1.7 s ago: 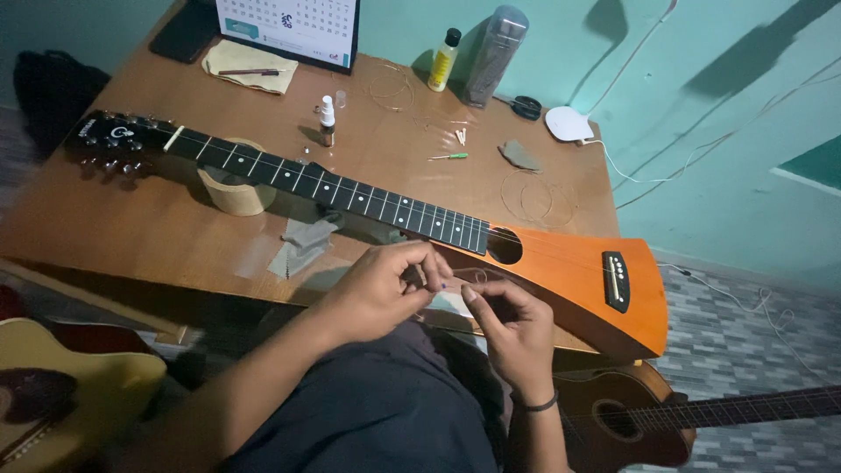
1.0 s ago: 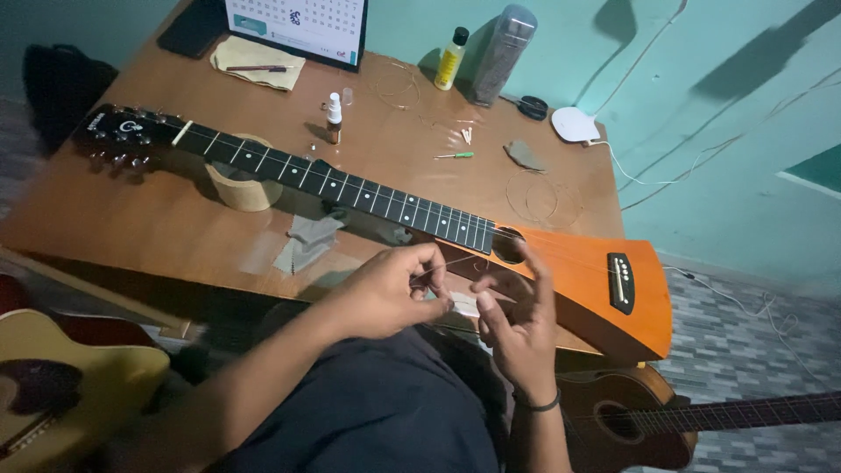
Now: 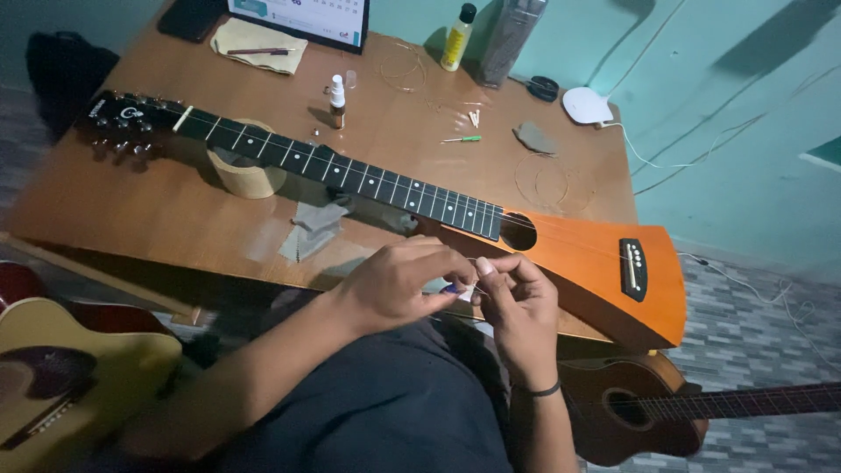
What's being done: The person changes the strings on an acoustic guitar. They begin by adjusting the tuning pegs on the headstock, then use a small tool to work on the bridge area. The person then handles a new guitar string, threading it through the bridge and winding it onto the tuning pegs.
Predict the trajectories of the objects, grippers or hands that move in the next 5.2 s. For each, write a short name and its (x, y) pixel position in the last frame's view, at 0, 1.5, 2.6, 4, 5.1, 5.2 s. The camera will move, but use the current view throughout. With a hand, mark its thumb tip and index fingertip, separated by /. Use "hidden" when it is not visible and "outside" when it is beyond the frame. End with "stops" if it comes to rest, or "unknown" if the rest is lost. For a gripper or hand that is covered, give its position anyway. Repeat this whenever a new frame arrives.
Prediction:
coiled guitar string with purple end: (463, 297) (440, 301) (443, 304) (477, 289) stops
left hand: (462, 293)/(469, 282) (449, 256)/(447, 247) (456, 273)/(449, 270) (453, 275)/(451, 259) (465, 258)/(487, 239) (459, 260)/(484, 239)
right hand: (481, 264)/(476, 267) (485, 268)/(488, 263) (455, 293)/(462, 286) (495, 280)/(492, 262) (531, 280)/(517, 269) (528, 279)/(503, 265)

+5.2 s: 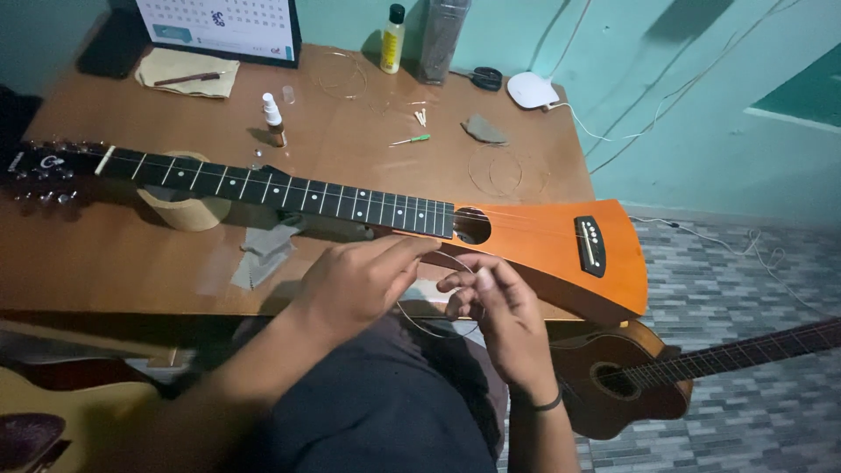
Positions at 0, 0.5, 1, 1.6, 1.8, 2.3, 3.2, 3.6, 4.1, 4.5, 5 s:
chrome tuning peg: (41, 145) (41, 145) (41, 145) (41, 145) (41, 145) (41, 145) (61, 138) (57, 134) stops
left hand: (412, 266)/(432, 242) (422, 274)/(422, 225) (411, 236)/(410, 204) (285, 188)/(272, 174) (131, 188)/(120, 185) (13, 117)/(4, 115) (63, 133)/(79, 156) (71, 131)/(77, 155) (71, 130)/(68, 155) (70, 132)/(64, 154) (75, 131)/(59, 155)
right hand: (480, 276)/(456, 265) (550, 117)/(549, 122) (551, 104)/(563, 108) (381, 201)/(379, 180) (384, 205)/(378, 187) (382, 203)/(381, 194) (157, 160)/(163, 154) (148, 166)/(155, 159) (158, 169)/(184, 175) (156, 171)/(170, 161) (157, 172)/(157, 161)

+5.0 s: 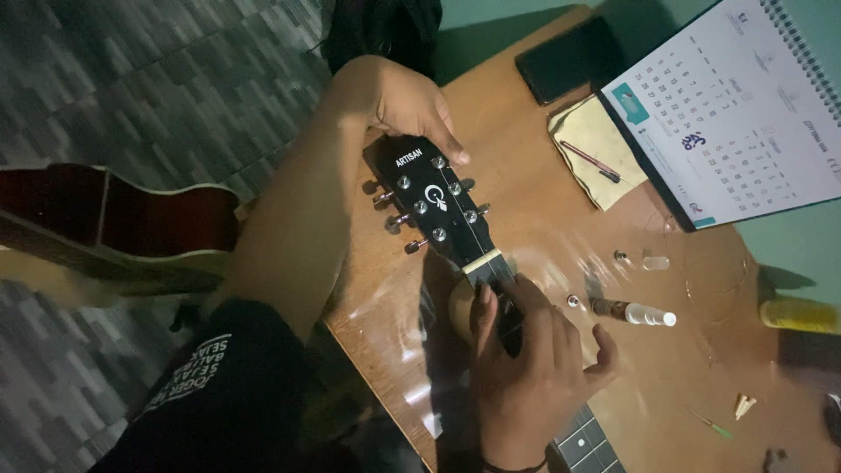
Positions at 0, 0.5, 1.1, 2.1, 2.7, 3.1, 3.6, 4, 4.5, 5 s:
left hand: (468, 164)/(434, 170) (473, 174)/(444, 175) (465, 169)/(429, 153) (462, 169)/(431, 146) (467, 168)/(439, 144) (468, 165)/(440, 143) (472, 173)/(444, 140) (463, 157)/(433, 155) (469, 177)/(431, 128) (465, 157)/(429, 171)
right hand: (494, 294)/(507, 291) (491, 290)/(517, 305) (496, 286)/(522, 288) (498, 290)/(518, 308) (496, 288)/(519, 327) (499, 288)/(517, 303) (498, 289)/(515, 303) (494, 288)/(514, 321) (493, 288)/(516, 315) (495, 289)/(519, 308)

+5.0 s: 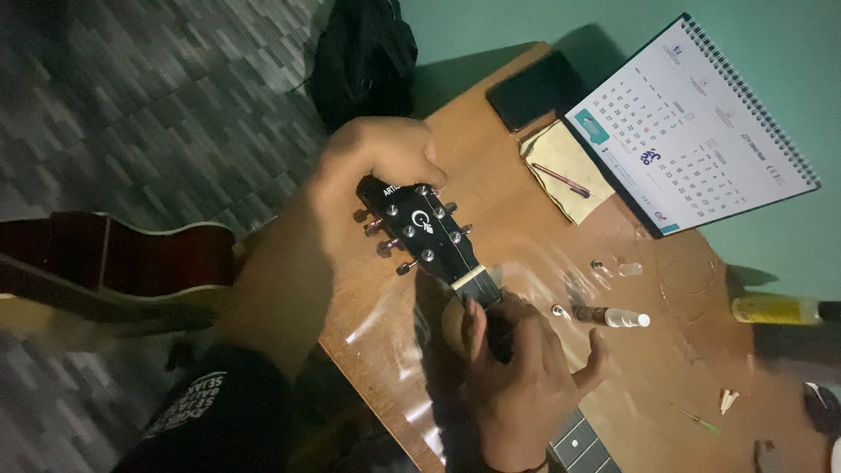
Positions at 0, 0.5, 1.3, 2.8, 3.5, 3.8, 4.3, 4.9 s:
left hand: (445, 184)/(413, 198) (455, 205)/(429, 201) (453, 205)/(423, 198) (448, 190)/(415, 199) (468, 181)/(447, 175) (477, 175)/(430, 190) (453, 191)/(448, 184) (447, 192)/(436, 197)

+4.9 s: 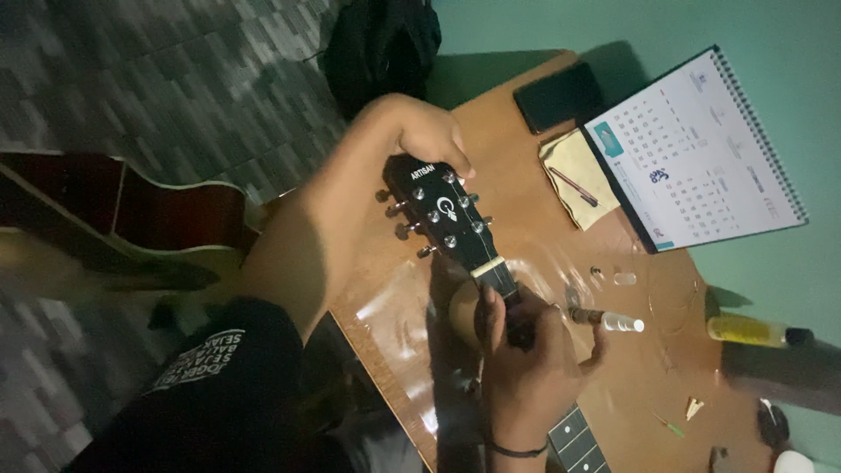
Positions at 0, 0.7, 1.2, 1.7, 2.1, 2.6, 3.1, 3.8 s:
thin steel guitar string: (488, 254) (488, 254) (488, 254) (478, 229) (462, 178) (457, 172) (494, 206) outside
left hand: (474, 178)/(459, 182) (469, 178)/(440, 169) (496, 164)/(471, 184) (449, 170)/(457, 172) (458, 172)/(456, 168) (461, 178)/(458, 174) (469, 147)/(476, 142) outside
right hand: (494, 294)/(517, 302) (498, 296)/(514, 302) (494, 291)/(511, 312) (489, 263)/(507, 253) (457, 195)/(465, 187) (453, 181)/(456, 183) (495, 207)/(490, 213) outside

